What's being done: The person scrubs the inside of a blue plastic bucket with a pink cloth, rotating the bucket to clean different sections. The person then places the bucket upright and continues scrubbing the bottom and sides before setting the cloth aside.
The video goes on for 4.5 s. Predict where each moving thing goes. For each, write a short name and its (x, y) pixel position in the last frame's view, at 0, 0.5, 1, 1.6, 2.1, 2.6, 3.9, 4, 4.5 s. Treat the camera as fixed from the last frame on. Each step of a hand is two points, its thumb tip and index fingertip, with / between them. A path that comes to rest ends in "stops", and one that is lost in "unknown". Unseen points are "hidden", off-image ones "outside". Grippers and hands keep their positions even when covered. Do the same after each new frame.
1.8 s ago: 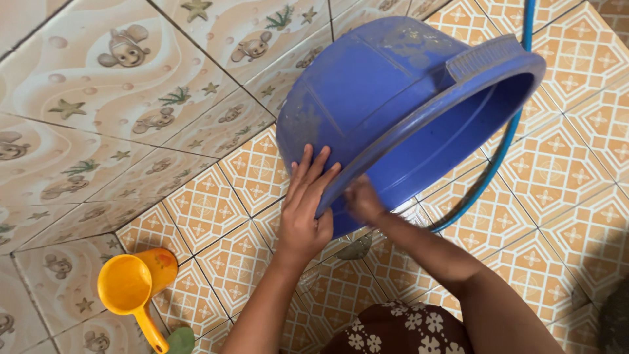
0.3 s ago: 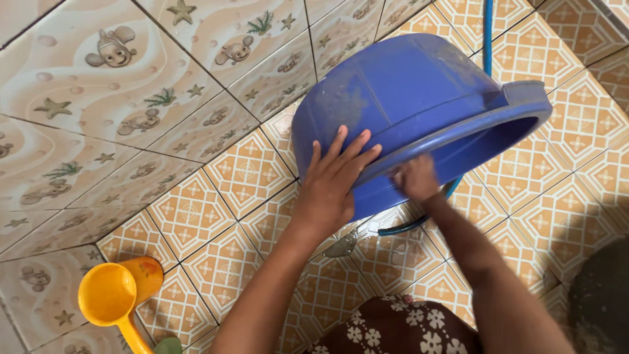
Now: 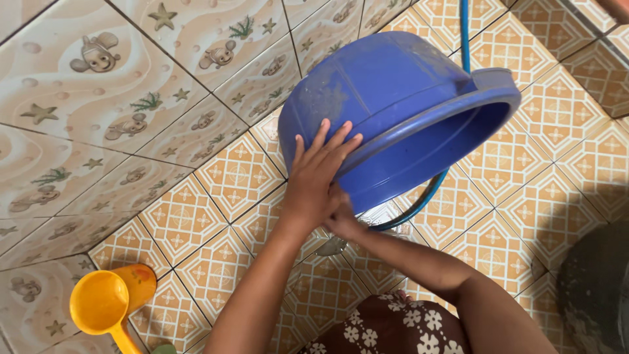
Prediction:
blue plastic bucket: (395, 118) (367, 137) (355, 179) (342, 186) (334, 192) (332, 192) (338, 188) stops
pink cloth: (374, 181) (341, 204) (395, 155) (346, 135) (288, 151) (323, 238) (295, 222) (295, 222) (307, 171)
left hand: (333, 184)/(357, 137) (277, 182)/(267, 138) (266, 212)/(253, 178) (242, 223)/(215, 191) (239, 229)/(215, 196) (238, 229)/(211, 197) (242, 221)/(215, 190) stops
right hand: (318, 213)/(321, 196) (353, 218)/(341, 192) (401, 158)/(396, 143) (352, 149)/(355, 119) (292, 162)/(282, 148) (328, 251)/(315, 248) (308, 232)/(288, 223) (307, 228)/(291, 219) (319, 195)/(301, 175)

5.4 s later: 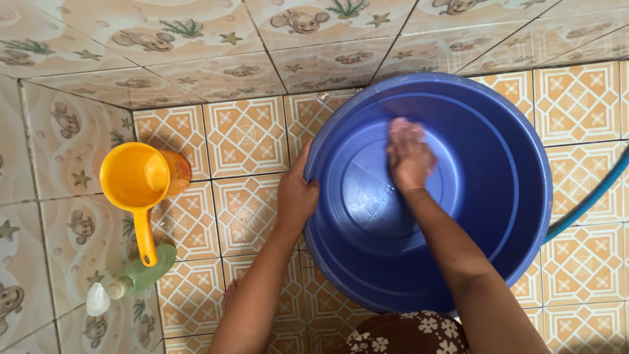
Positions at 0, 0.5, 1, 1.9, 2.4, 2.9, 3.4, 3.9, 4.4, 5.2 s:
blue plastic bucket: (427, 193) (427, 194) (430, 195) (429, 196) (429, 193) (427, 196) (429, 196) (432, 199) (440, 196) (443, 198)
pink cloth: (405, 140) (346, 208) (417, 143) (364, 226) (345, 166) (373, 159) (400, 163) (391, 156) (454, 210) (441, 230)
left hand: (311, 181)/(309, 138) (313, 180)/(310, 138) (314, 179)/(313, 138) (314, 179)/(314, 138) (313, 175)/(310, 135) (315, 175)/(312, 133) (400, 179)/(406, 142) (408, 176)/(400, 146) (443, 232)/(464, 219) (418, 243)/(446, 240)
right hand: (389, 148)/(391, 130) (342, 225)/(329, 215) (405, 147)/(411, 130) (367, 248)/(348, 244) (343, 186)/(334, 172) (378, 159)/(378, 142) (531, 172)/(552, 151) (546, 181)/(557, 156) (555, 181)/(568, 156) (546, 184)/(563, 157)

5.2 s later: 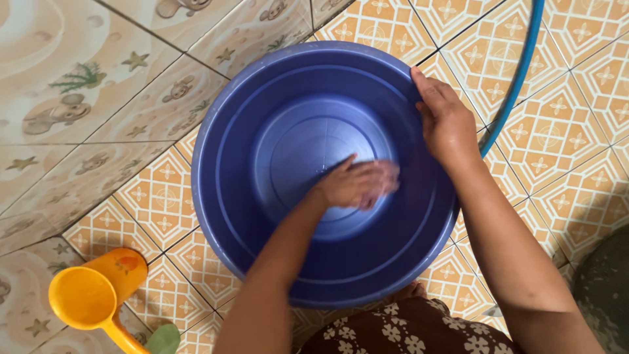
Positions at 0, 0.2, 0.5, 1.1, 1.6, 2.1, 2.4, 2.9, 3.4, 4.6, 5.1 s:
blue plastic bucket: (325, 175) (325, 175) (323, 172) (324, 172) (319, 166) (320, 168) (325, 180) (325, 183) (323, 181) (336, 196) (332, 198)
pink cloth: (378, 181) (367, 145) (307, 120) (370, 180) (303, 126) (380, 166) (369, 209) (368, 142) (278, 146) (307, 249) (297, 233)
left hand: (363, 205)/(386, 189) (364, 172)/(372, 146) (311, 138)/(311, 113) (368, 203)/(375, 179) (316, 142)/(305, 117) (379, 187)/(389, 167) (360, 228)/(375, 214) (367, 161)/(371, 135) (294, 159)/(281, 140) (251, 190)/(255, 177) (223, 170)/(206, 131)
right hand: (419, 104)/(414, 70) (418, 103)/(413, 70) (417, 102)/(412, 69) (415, 102)/(409, 69) (417, 105)/(412, 70) (416, 102)/(412, 67) (410, 104)/(400, 70) (412, 102)/(397, 68) (410, 104)/(394, 72) (365, 170)/(337, 157) (318, 258)/(293, 252)

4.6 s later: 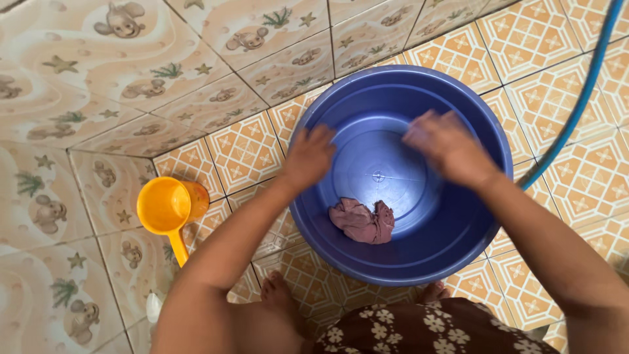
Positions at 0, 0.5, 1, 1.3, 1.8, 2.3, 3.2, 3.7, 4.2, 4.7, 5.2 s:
blue plastic bucket: (400, 175) (401, 172) (396, 168) (398, 168) (403, 161) (405, 161) stops
pink cloth: (362, 220) (350, 211) (354, 131) (429, 146) (399, 122) (357, 204) (403, 117) (410, 226) (314, 194) (332, 237) (301, 190)
left hand: (326, 159)/(331, 149) (309, 137)/(307, 102) (309, 136)/(309, 99) (312, 134)/(313, 98) (313, 134)/(312, 97) (313, 132)/(313, 95) (313, 132)/(312, 96) (318, 132)/(314, 103) stops
right hand: (430, 157)/(410, 141) (362, 239)/(342, 227) (343, 153)/(347, 130) (405, 154)/(427, 136) (380, 135)/(393, 115) (365, 220)/(351, 217) (396, 141)/(394, 115) (396, 233)/(403, 225) (316, 217)/(314, 192) (345, 264)/(328, 241) (310, 219)/(294, 193)

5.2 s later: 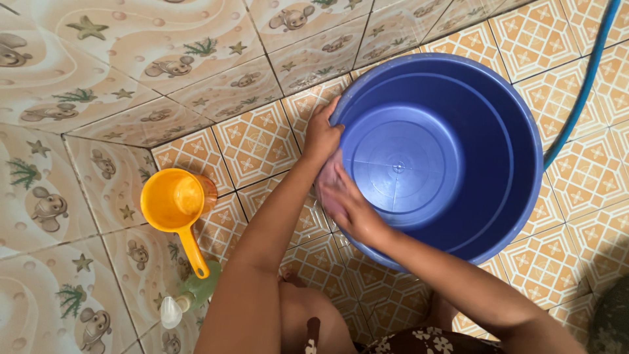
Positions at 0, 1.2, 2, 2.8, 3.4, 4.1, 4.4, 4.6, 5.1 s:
blue plastic bucket: (432, 165) (430, 161) (420, 157) (417, 169) (427, 169) (428, 177) stops
pink cloth: (331, 187) (333, 173) (504, 189) (509, 154) (352, 226) (363, 80) (364, 88) (403, 69) (505, 96)
left hand: (341, 127)/(338, 96) (339, 124)/(338, 94) (334, 122)/(340, 87) (334, 126)/(338, 91) (344, 124)/(338, 95) (343, 110)/(341, 117) (348, 124)/(343, 101) stops
right hand: (335, 217)/(323, 190) (326, 195)/(337, 158) (489, 206)/(479, 185) (485, 174)/(484, 151) (346, 228)/(341, 212) (339, 109)/(341, 84) (351, 112)/(345, 87) (386, 90)/(383, 65) (480, 115)/(484, 85)

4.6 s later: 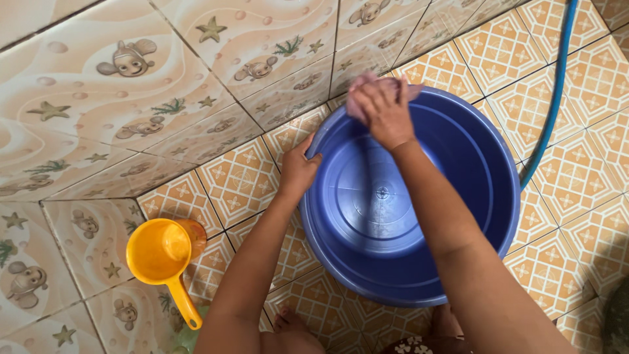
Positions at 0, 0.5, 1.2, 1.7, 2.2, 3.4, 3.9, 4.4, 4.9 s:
pink cloth: (374, 94) (475, 111) (365, 273) (319, 175) (317, 171) (392, 266) (349, 222) (363, 141) (434, 205)
left hand: (320, 156)/(316, 130) (322, 158)/(317, 131) (324, 157)/(315, 132) (291, 138)/(316, 141) (290, 137)/(321, 140) (323, 159)/(313, 136) stops
right hand: (360, 115)/(354, 93) (454, 131)/(453, 102) (359, 279)/(351, 269) (309, 173)/(321, 148) (305, 191)/(317, 160) (390, 274)/(372, 264) (355, 241)/(338, 233) (358, 161)/(356, 143) (400, 221)/(406, 215)

